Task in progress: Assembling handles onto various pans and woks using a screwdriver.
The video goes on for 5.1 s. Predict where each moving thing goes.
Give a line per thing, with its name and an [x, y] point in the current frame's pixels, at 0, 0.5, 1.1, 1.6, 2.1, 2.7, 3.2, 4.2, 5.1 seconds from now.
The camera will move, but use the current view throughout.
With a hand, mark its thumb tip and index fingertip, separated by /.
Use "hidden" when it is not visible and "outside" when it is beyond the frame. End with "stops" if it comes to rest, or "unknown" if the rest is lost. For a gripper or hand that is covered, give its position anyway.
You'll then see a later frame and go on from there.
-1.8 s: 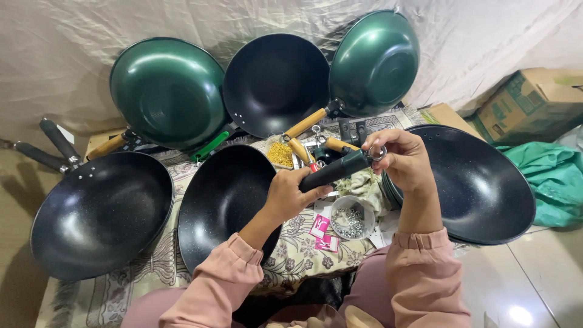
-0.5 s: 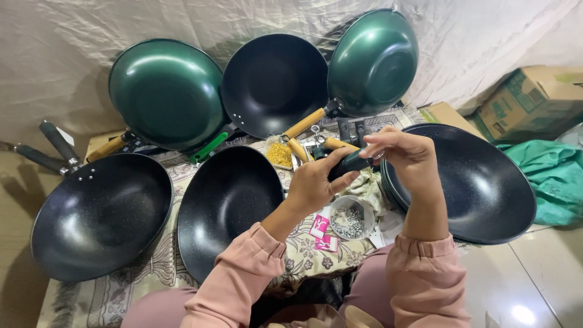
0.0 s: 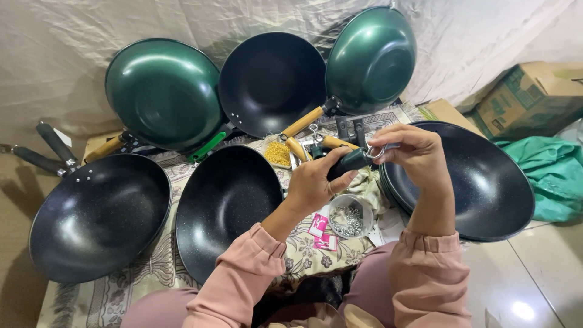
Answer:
dark green wok handle: [337, 169] [342, 164] [350, 173] [346, 168] [348, 169] [348, 173] [352, 172] [350, 173] [349, 176]
metal eye bolt: [375, 150] [377, 149] [377, 163] [373, 159] [374, 161] [374, 163] stops
left hand: [355, 175]/[350, 153] [357, 168]/[352, 151] [362, 177]/[356, 166] [358, 170]/[353, 162] [357, 171]/[352, 163] [357, 175]/[352, 169] [364, 176]/[358, 163] [357, 180]/[351, 165] [358, 182]/[351, 167]
right hand: [374, 155]/[375, 142] [379, 149]/[377, 136] [378, 168]/[376, 157] [371, 165]/[368, 146] [373, 152]/[375, 163] [374, 164]/[372, 157] stops

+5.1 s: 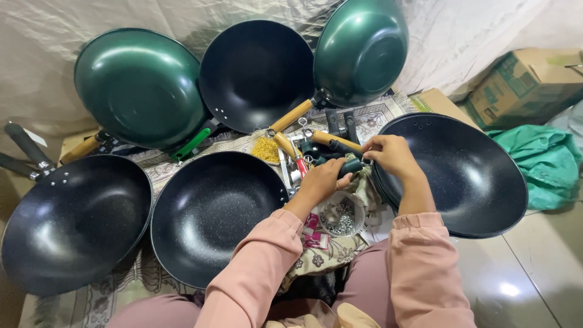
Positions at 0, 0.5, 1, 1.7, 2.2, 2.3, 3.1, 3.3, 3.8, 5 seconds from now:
left hand: [351, 176]/[343, 161] [349, 177]/[342, 161] [350, 178]/[343, 163] [350, 178]/[342, 163] [350, 176]/[342, 163] [350, 176]/[342, 164] [350, 176]/[342, 165] [351, 177]/[343, 164] [350, 177]/[342, 165] [326, 189]/[326, 176]
right hand: [365, 159]/[364, 153] [367, 169]/[365, 156] [362, 161]/[359, 156] [370, 171]/[363, 158] [370, 169]/[363, 158] [369, 169]/[365, 158] [360, 163]/[358, 156] [359, 161]/[357, 158] [368, 176]/[363, 159] [362, 159]/[361, 158]

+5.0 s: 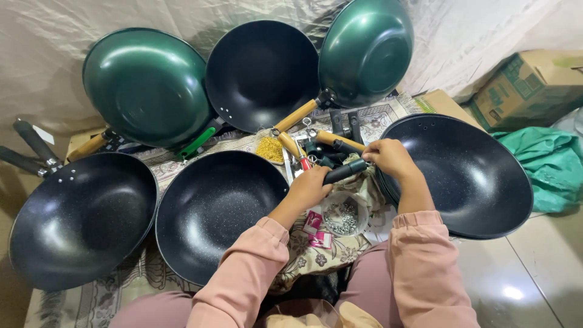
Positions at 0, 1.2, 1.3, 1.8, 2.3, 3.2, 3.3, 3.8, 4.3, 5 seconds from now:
left hand: [329, 187]/[329, 174] [355, 176]/[348, 163] stops
right hand: [365, 158]/[364, 157] [367, 167]/[367, 162] [366, 165]/[369, 162] [368, 147]/[371, 158] [364, 156]/[372, 164] [368, 163]/[370, 160] [367, 161]/[371, 158] [367, 149]/[376, 161] [369, 161]/[370, 157] [372, 146]/[376, 159]

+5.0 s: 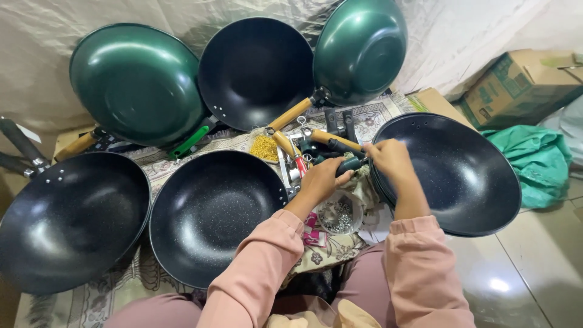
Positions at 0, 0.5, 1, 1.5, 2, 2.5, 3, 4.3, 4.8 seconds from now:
right hand: [367, 146]/[371, 159] [358, 153]/[374, 161] [362, 152]/[372, 166] [366, 161]/[368, 157] [367, 152]/[367, 156] [363, 161]/[365, 157] [370, 157]/[370, 158] [368, 165]/[360, 148] [365, 163]/[362, 151]

